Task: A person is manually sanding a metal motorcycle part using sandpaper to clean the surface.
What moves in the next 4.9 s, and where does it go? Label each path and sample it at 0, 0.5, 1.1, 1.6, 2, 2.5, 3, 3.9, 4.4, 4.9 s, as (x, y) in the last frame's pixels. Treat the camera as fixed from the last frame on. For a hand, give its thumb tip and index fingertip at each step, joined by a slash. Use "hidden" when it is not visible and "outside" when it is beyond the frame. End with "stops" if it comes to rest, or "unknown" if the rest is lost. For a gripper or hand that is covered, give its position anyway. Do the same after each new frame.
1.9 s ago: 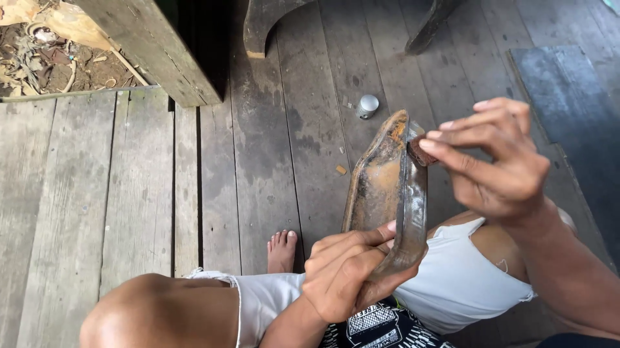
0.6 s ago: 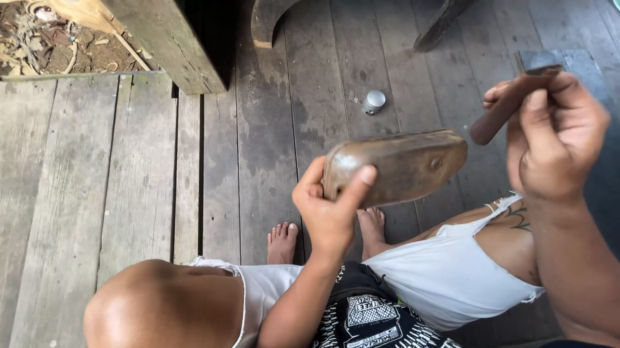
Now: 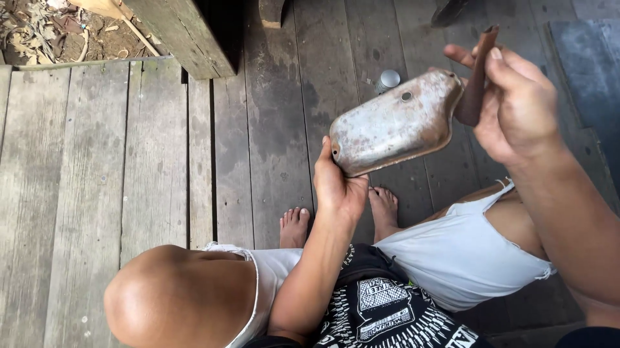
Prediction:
rusty metal motorcycle cover: (395, 123) (401, 119) (359, 137) (379, 180) (402, 183) (338, 143) (283, 142) (297, 144) (329, 144) (450, 115)
folded reddish-brown sandpaper: (477, 77) (471, 74) (442, 128) (446, 144) (449, 156) (452, 171) (396, 174) (359, 176) (443, 143) (528, 105)
left hand: (324, 141)/(340, 131) (332, 139)/(346, 127) (251, 145)/(286, 122) (238, 132)/(274, 122) (233, 134)/(272, 114) (236, 136)/(287, 105) (218, 176)/(232, 124) (253, 183)/(259, 127) (248, 160)/(275, 100) (331, 171)/(406, 121)
right hand: (499, 54)/(480, 52) (488, 53)/(469, 47) (455, 105)/(434, 105) (550, 187)/(520, 171) (563, 136)/(547, 131) (454, 145)/(445, 145) (397, 184)/(391, 169) (357, 177)/(360, 168) (454, 135)/(446, 119) (543, 65)/(530, 59)

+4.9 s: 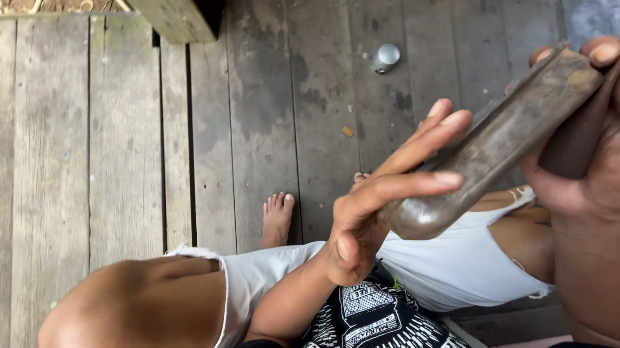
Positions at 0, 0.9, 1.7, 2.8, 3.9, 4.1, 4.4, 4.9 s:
rusty metal motorcycle cover: (496, 143) (441, 153) (410, 148) (399, 129) (415, 139) (407, 140) (398, 138) (406, 144)
folded reddish-brown sandpaper: (584, 126) (525, 146) (481, 165) (435, 175) (445, 189) (428, 213) (434, 213) (441, 201)
left hand: (344, 228)/(448, 161) (414, 207)/(415, 148) (400, 195)/(383, 141) (373, 178)/(369, 133) (387, 174)/(406, 144) (379, 161)/(406, 155) (370, 158)/(398, 163) (365, 157)/(411, 158)
right hand: (616, 78)/(598, 67) (495, 158)/(505, 141) (463, 168)/(437, 160) (434, 175)/(404, 173) (428, 198)/(410, 195) (417, 219)/(395, 220) (408, 218)/(391, 223) (414, 217)/(403, 218)

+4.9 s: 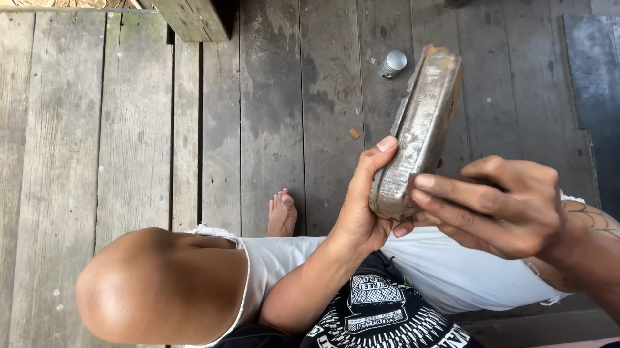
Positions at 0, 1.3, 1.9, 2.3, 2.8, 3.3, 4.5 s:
folded reddish-brown sandpaper: (450, 189) (429, 208) (445, 189) (454, 184) (452, 197) stops
left hand: (381, 144)/(423, 148) (380, 150)/(400, 148) (381, 147)/(427, 149) (386, 153)/(412, 153) (394, 157)/(418, 171) (396, 158)/(417, 174) (394, 160)/(412, 142)
right hand: (424, 204)/(414, 205) (429, 213)/(409, 215) (425, 213)/(413, 208) (433, 209)/(415, 209) (440, 222)/(420, 219) stops

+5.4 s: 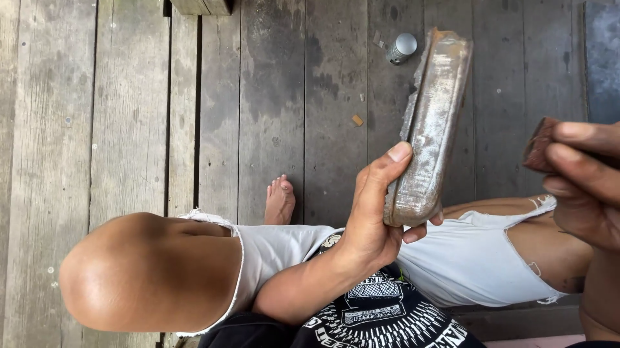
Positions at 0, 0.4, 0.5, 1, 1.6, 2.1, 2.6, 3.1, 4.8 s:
rusty metal motorcycle cover: (430, 128) (420, 122) (424, 124) (441, 132) (458, 142) (467, 148) (459, 145) (457, 142) (460, 147)
folded reddish-brown sandpaper: (552, 147) (463, 208) (449, 217) (457, 208) (464, 215) (470, 191) (464, 181) (468, 164) (516, 102)
left hand: (397, 151)/(431, 161) (395, 156)/(420, 128) (400, 161)/(422, 129) (409, 159)/(437, 178) (412, 163)/(430, 171) (418, 164)/(439, 173) (415, 169)/(434, 175) (415, 169)/(443, 187) (416, 176)/(465, 163)
right hand: (554, 175)/(557, 157) (469, 231)/(457, 223) (463, 233)/(451, 227) (463, 234)/(444, 220) (455, 232)/(441, 225) (483, 214)/(463, 199) (474, 213)/(459, 210) (473, 203)/(471, 207) (523, 125)/(501, 111)

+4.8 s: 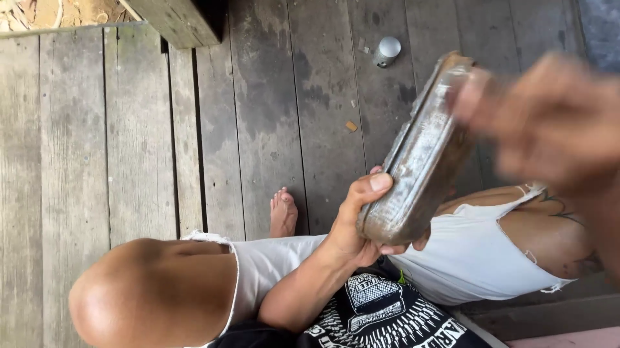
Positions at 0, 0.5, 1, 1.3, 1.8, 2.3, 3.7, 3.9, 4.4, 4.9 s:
rusty metal motorcycle cover: (421, 150) (423, 152) (406, 142) (389, 146) (336, 161) (317, 204) (297, 183) (332, 191) (312, 163) (307, 174)
folded reddish-brown sandpaper: (470, 99) (486, 55) (501, 14) (515, 25) (482, 144) (459, 217) (444, 205) (438, 203) (433, 198) (437, 217)
left hand: (381, 183)/(432, 163) (354, 188)/(440, 158) (347, 201)/(431, 149) (369, 225)/(411, 143) (390, 221)/(362, 123) (405, 265)/(332, 145) (386, 237)/(329, 157) (414, 257)/(364, 166) (371, 219)/(337, 148) (355, 237)/(331, 130)
right hand: (484, 119)/(456, 111) outside/(569, 11) (481, 20)/outside (490, 34)/outside (491, 172)/(481, 145) (476, 237)/(451, 235) (443, 209)/(420, 203) (445, 220)/(425, 210) (437, 204)/(414, 197) (449, 235)/(422, 223)

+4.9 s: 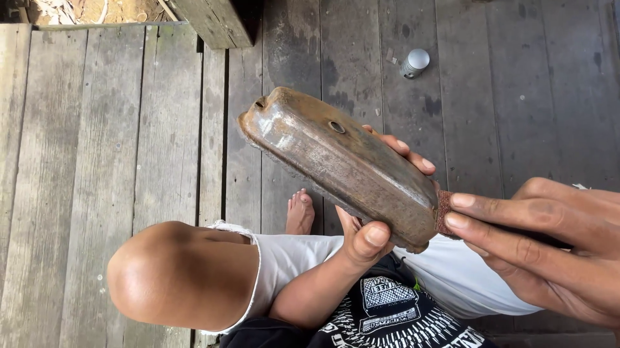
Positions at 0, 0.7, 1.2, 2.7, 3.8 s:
rusty metal motorcycle cover: (341, 166) (344, 156) (336, 171) (328, 154) (407, 156)
folded reddish-brown sandpaper: (470, 218) (464, 211) (459, 219) (480, 209) (492, 197)
left hand: (386, 231)/(367, 126) (379, 203)/(373, 135) (379, 219)/(367, 145) (323, 179)/(355, 135) (429, 237)/(366, 124)
right hand: (480, 239)/(455, 223) (469, 216)/(443, 204) (465, 225)/(437, 220) (471, 226)/(447, 200) (475, 217)/(471, 197)

